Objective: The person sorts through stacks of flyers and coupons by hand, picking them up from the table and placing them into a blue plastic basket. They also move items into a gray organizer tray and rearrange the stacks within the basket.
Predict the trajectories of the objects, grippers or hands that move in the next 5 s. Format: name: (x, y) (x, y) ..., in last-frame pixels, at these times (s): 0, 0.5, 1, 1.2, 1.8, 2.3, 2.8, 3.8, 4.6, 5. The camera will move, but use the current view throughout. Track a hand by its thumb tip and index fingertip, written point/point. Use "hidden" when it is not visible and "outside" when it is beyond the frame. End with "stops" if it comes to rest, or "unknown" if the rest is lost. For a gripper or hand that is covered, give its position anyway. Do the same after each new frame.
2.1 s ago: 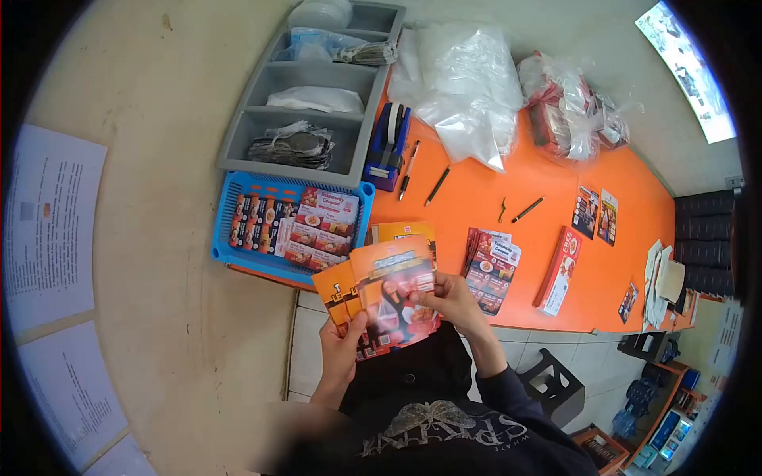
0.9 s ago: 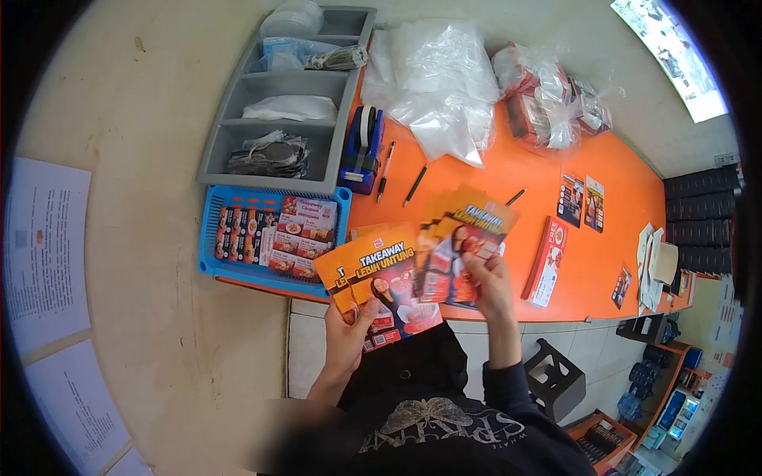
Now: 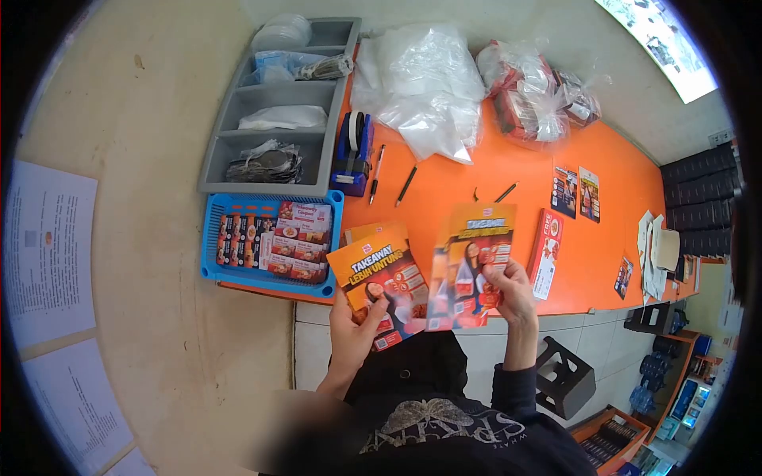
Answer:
orange 'Takeaway Lebih Untung' flyers: (474, 265) (428, 285) (489, 262) (447, 292) (430, 301) (441, 285) (497, 274) (436, 298) (427, 299) (425, 299)
yellow-orange takeaway flyer bunch: (381, 287) (372, 294) (384, 294) (380, 307) (381, 319) (364, 301) (398, 293) (381, 319) (374, 318) (372, 317)
left hand: (383, 297)/(369, 280) (388, 300)/(380, 292) (354, 290)/(350, 271) (377, 307)/(382, 289) (389, 316)/(398, 305) (374, 305)/(368, 308) (377, 300)/(370, 278) (390, 318)/(399, 304) (384, 319)/(392, 304) (379, 315)/(390, 303)
right hand: (487, 269)/(483, 257) (439, 284)/(436, 272) (501, 263)/(493, 251) (464, 286)/(460, 270) (446, 289)/(436, 273) (454, 287)/(452, 272) (506, 273)/(498, 261) (451, 290)/(442, 274) (442, 290)/(434, 274) (440, 290)/(432, 275)

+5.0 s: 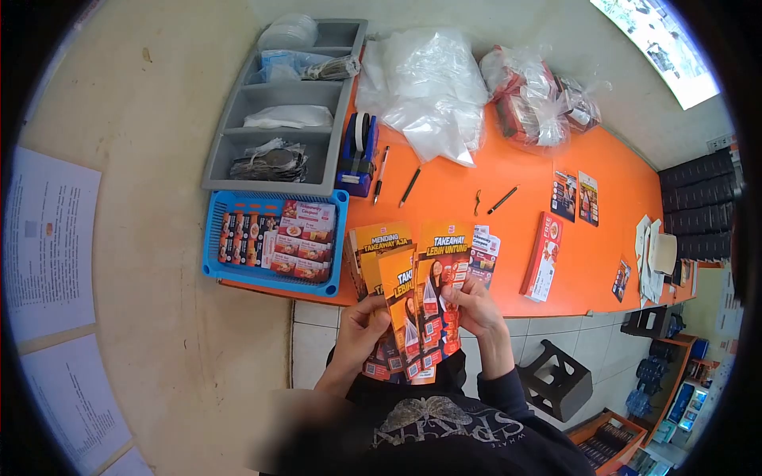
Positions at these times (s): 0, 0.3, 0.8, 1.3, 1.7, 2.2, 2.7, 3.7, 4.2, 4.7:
orange 'Takeaway Lebih Untung' flyers: (431, 297) (431, 295) (474, 273) (489, 268) (514, 257) (447, 298) (532, 273) (441, 301) (441, 303) (515, 276)
yellow-orange takeaway flyer bunch: (379, 315) (379, 313) (382, 287) (388, 289) (396, 292) (386, 311) (398, 303) (382, 301) (388, 300) (404, 300)
left hand: (387, 313)/(396, 302) (387, 309)/(396, 299) (361, 285)/(354, 280) (372, 294)/(380, 279) (378, 293)/(381, 298) (399, 304)/(398, 295) (378, 296)/(382, 294) (394, 316)/(401, 306) (398, 316)/(407, 306) (395, 304)/(396, 290)
right hand: (445, 289)/(437, 275) (446, 288)/(437, 273) (485, 274)/(482, 263) (498, 268)/(492, 256) (519, 261)/(518, 247) (455, 299)/(453, 285) (535, 272)/(535, 257) (461, 286)/(454, 272) (459, 289)/(450, 273) (526, 274)/(521, 255)

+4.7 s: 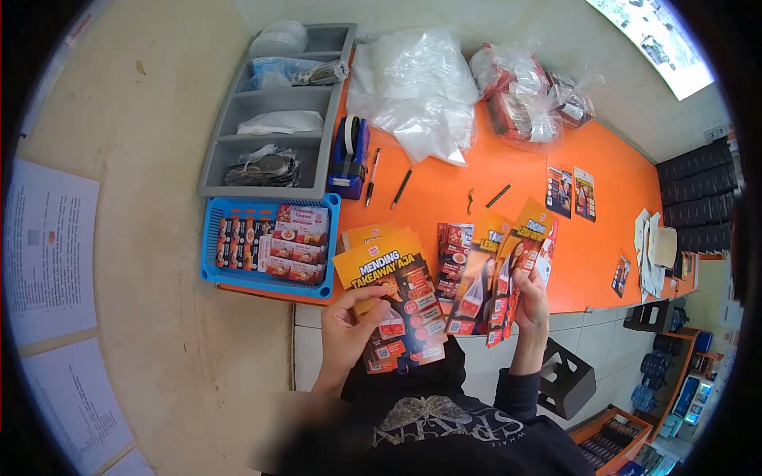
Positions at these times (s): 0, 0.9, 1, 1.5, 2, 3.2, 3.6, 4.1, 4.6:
orange 'Takeaway Lebih Untung' flyers: (505, 274) (562, 275) (609, 278) (630, 256) (620, 255) (628, 289) stops
yellow-orange takeaway flyer bunch: (392, 300) (482, 286) (504, 276) (564, 263) (568, 266) (576, 264) (587, 268) (596, 266) (605, 227)
left hand: (383, 304)/(384, 290) (506, 273)/(501, 272) (522, 256)/(522, 254) (583, 255)/(582, 248) (587, 257)/(584, 250) (593, 255)/(589, 247) (605, 266)/(604, 256) (610, 264)/(615, 245) (614, 251)/(611, 222)
right hand: (518, 271)/(512, 253) (573, 281)/(572, 271) (618, 281)/(620, 271) (633, 263)/(637, 256) (627, 267)/(630, 260) (631, 291)/(633, 286) (640, 283)/(651, 283) (620, 271)/(624, 262) (625, 232)/(630, 223)

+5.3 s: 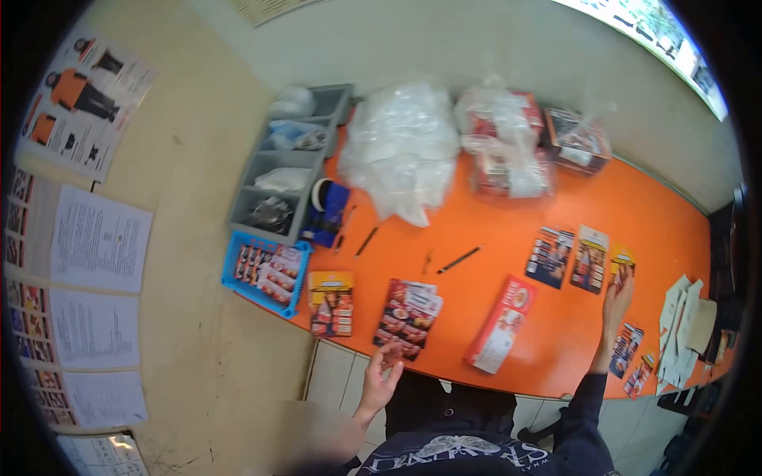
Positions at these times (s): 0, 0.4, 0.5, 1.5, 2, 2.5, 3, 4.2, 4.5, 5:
yellow 'Mending Takeaway Aja' flyers: (331, 302) (327, 301) (330, 301) (353, 315) (389, 319) (421, 315) (524, 328) (557, 347) (555, 352) (583, 336)
beige 'Takeaway Lebih Untung' flyers: hidden hidden hidden (285, 308) (297, 316) (327, 318) (447, 320) (510, 339) (514, 338) (522, 345)
left hand: (402, 364)/(391, 342) (315, 328)/(304, 309) (310, 325)/(302, 305) (279, 303)/(283, 285) (286, 311)/(296, 310) (315, 312)/(323, 310) (432, 326)/(437, 326) (534, 358)/(530, 352) (532, 353)/(529, 356) (524, 345)/(518, 356)
right hand: (615, 278)/(626, 264) (338, 303)/(355, 287) (341, 300)/(357, 291) (367, 307)/(368, 300) (395, 310)/(399, 305) (420, 321)/(427, 310) (534, 332)/(530, 326) (569, 349)/(565, 334) (568, 349)/(564, 335) (595, 341)/(589, 328)

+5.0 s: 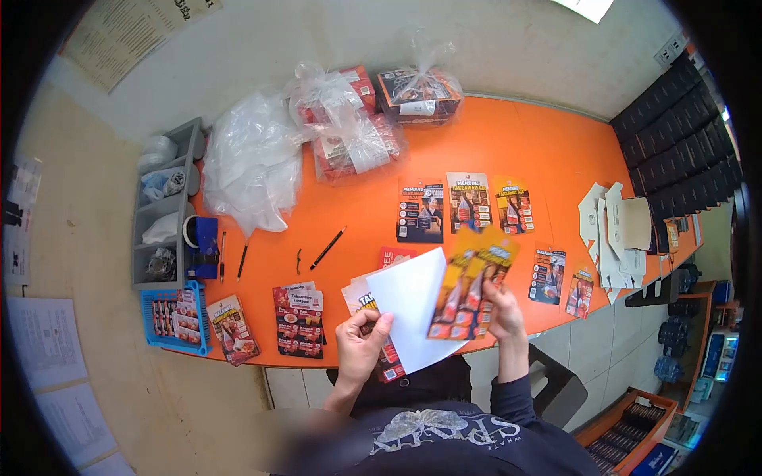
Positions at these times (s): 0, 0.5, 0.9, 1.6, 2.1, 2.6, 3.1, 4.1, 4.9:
yellow 'Mending Takeaway Aja' flyers: (473, 283) (520, 348) (465, 330) (460, 311) (479, 297) (491, 285) (513, 206) stops
beige 'Takeaway Lebih Untung' flyers: (387, 315) (423, 350) (384, 309) (402, 310) (396, 290) (392, 279) (376, 274) (356, 311) (434, 275)
left hand: (388, 315)/(387, 327) (398, 379)/(401, 360) (392, 336)/(388, 334) (414, 316)/(410, 320) (392, 289)/(388, 279) (383, 276)/(382, 268) (368, 285)/(371, 268) (341, 311)/(335, 291) outside
right hand: (487, 284)/(477, 273) (515, 336)/(504, 334) (490, 317)/(496, 306) (470, 312)/(469, 286) (488, 292)/(487, 285) (507, 275)/(511, 267) (531, 207)/(544, 190) (385, 312)/(380, 300) (463, 280)/(457, 265)

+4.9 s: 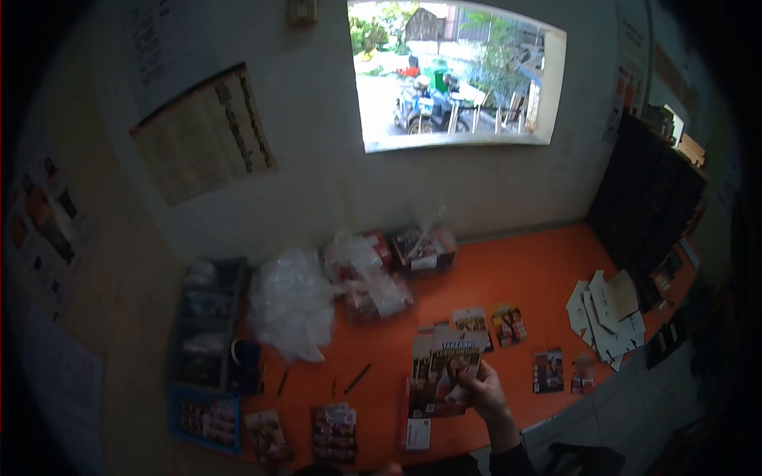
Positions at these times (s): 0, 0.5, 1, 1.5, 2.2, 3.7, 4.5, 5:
beige 'Takeaway Lebih Untung' flyers: (444, 372) (433, 387) (430, 380) (435, 385) (440, 383) (502, 395) (495, 388) (495, 388)
left hand: outside (401, 401)/(411, 398) (408, 395)/(412, 391) (411, 399)/(409, 393) (405, 398)/(411, 396) (450, 408)/(442, 386) (331, 460)/(333, 448) (243, 458)/(243, 451)
right hand: (464, 371)/(459, 364) (466, 370)/(463, 364) (468, 373)/(462, 370) (478, 370)/(473, 363) (484, 367)/(483, 356) (509, 397)/(515, 383) (457, 400)/(456, 386) (268, 426)/(281, 421)

